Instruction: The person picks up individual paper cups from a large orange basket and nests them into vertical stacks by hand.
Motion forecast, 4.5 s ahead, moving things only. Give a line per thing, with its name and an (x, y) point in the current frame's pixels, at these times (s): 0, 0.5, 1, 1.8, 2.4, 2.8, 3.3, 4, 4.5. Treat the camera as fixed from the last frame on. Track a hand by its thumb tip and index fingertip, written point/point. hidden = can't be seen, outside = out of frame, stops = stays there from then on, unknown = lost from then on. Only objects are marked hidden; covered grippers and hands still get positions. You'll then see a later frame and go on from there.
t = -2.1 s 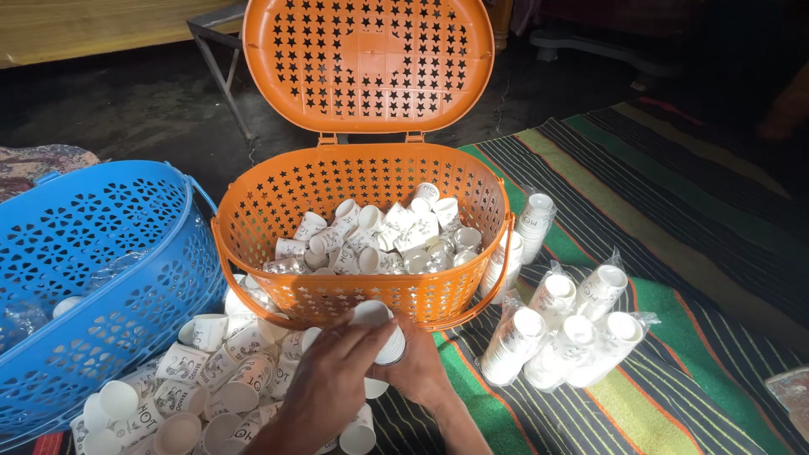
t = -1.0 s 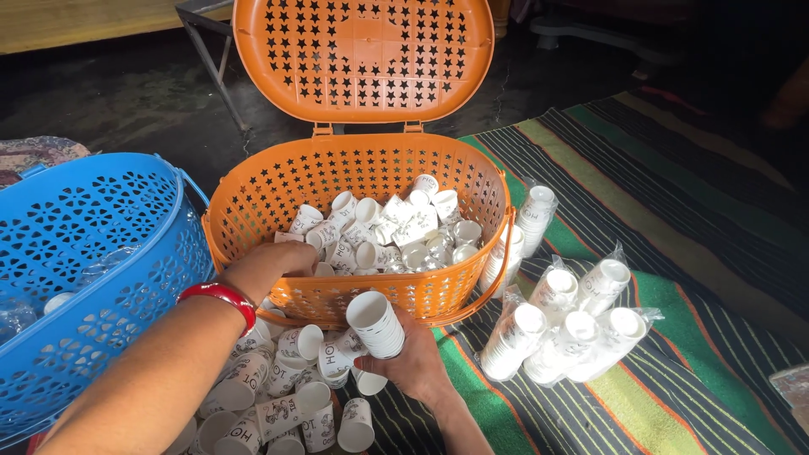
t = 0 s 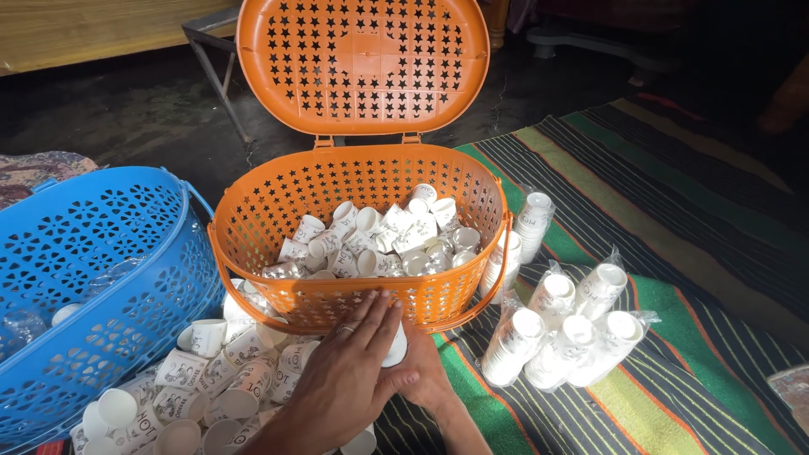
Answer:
stack of nested white paper cups: (393, 345) (383, 331) (383, 329) (388, 332) (386, 323) (389, 320) (387, 321) (388, 320) (394, 322)
white printed paper cup: hidden hidden hidden hidden hidden hidden hidden (323, 217) (392, 300)
left hand: (410, 360)/(386, 300) (340, 275)/(342, 255) (332, 267)/(329, 267) (382, 300)/(387, 264) (360, 228)/(348, 214) (315, 292)/(320, 282) (308, 283)/(316, 280) (317, 229)/(334, 217) (380, 288)/(404, 280)
right hand: (368, 357)/(379, 328) (360, 371)/(373, 327) (362, 369)/(377, 323) (364, 366)/(377, 322) (361, 364)/(379, 319) stops

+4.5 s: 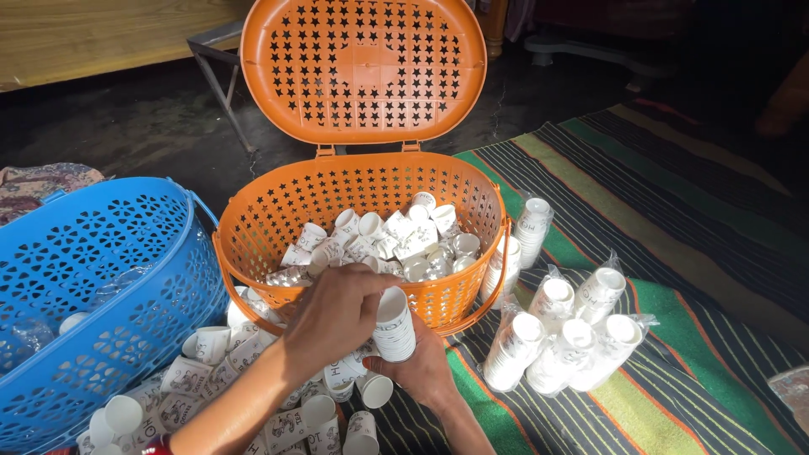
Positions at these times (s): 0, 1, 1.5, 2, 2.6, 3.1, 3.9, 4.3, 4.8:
white printed paper cup: hidden hidden (366, 231) (397, 298) hidden hidden hidden hidden hidden
left hand: (378, 293)/(402, 286) (363, 294)/(354, 286) (374, 232)/(366, 201) (410, 323)/(411, 271) (350, 295)/(349, 291) (357, 285)/(348, 282) (379, 288)/(364, 258) (385, 299)/(375, 256) (359, 226)/(347, 217)

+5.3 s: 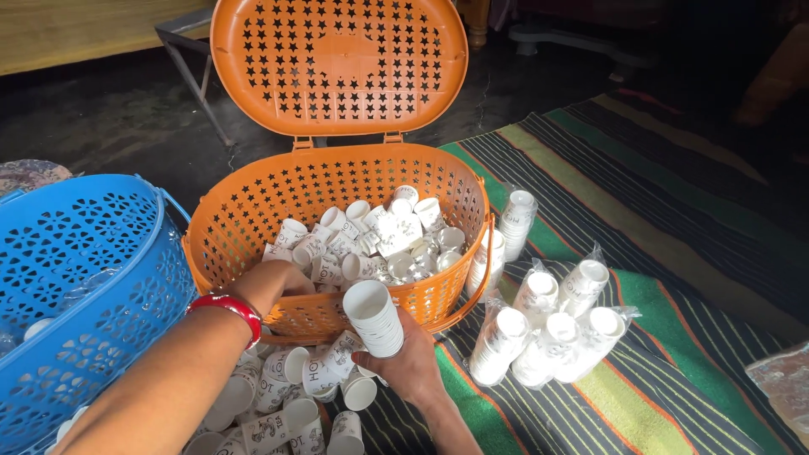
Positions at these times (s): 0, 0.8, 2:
left hand: (314, 309)/(311, 292) (329, 304)/(325, 306) (335, 313)/(332, 307)

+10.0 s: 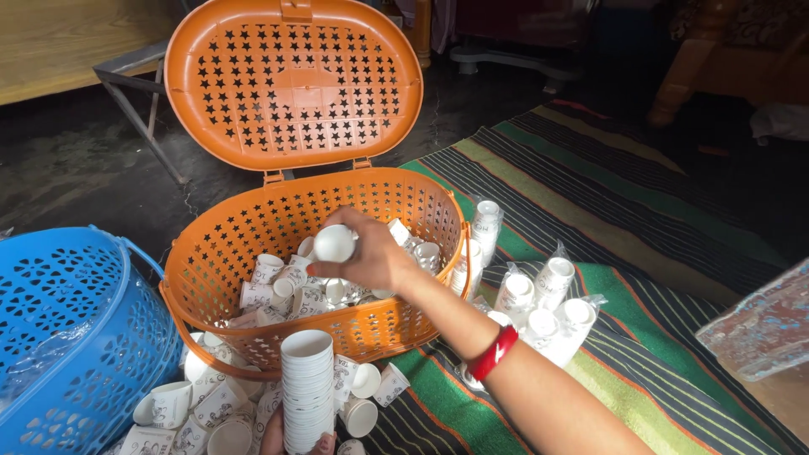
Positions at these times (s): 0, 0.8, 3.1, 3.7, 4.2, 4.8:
white printed paper cup: (335, 245) (308, 322) hidden hidden hidden hidden
white printed paper cup: hidden hidden (349, 273) (341, 316) hidden hidden
right hand: (310, 274)/(325, 234) (291, 343)/(276, 310) (367, 294)/(347, 270) (334, 340)/(344, 296) (343, 419)/(356, 353) outside/(373, 331)

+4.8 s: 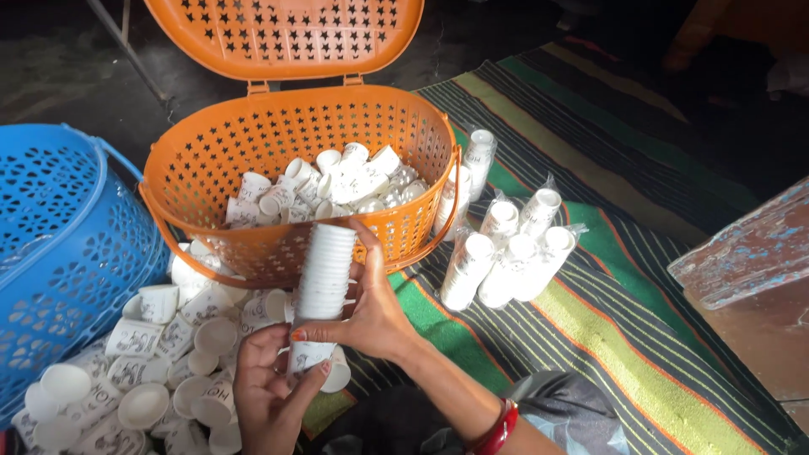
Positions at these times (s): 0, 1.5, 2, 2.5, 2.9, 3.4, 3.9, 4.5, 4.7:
stack of nested white paper cups: (321, 298) (342, 287) (338, 287) (338, 293) (340, 286) (345, 263) stops
clear plastic sleeve: hidden hidden hidden outside (59, 237) (232, 329) (188, 303) (308, 282) (302, 281)
right hand: (300, 334)/(350, 223) (336, 321)/(342, 208) (336, 322)/(343, 207) (336, 327)/(344, 208) (336, 320)/(358, 200) (334, 299)/(372, 181) (332, 303)/(373, 183) (332, 303)/(372, 191) (332, 299)/(378, 189)

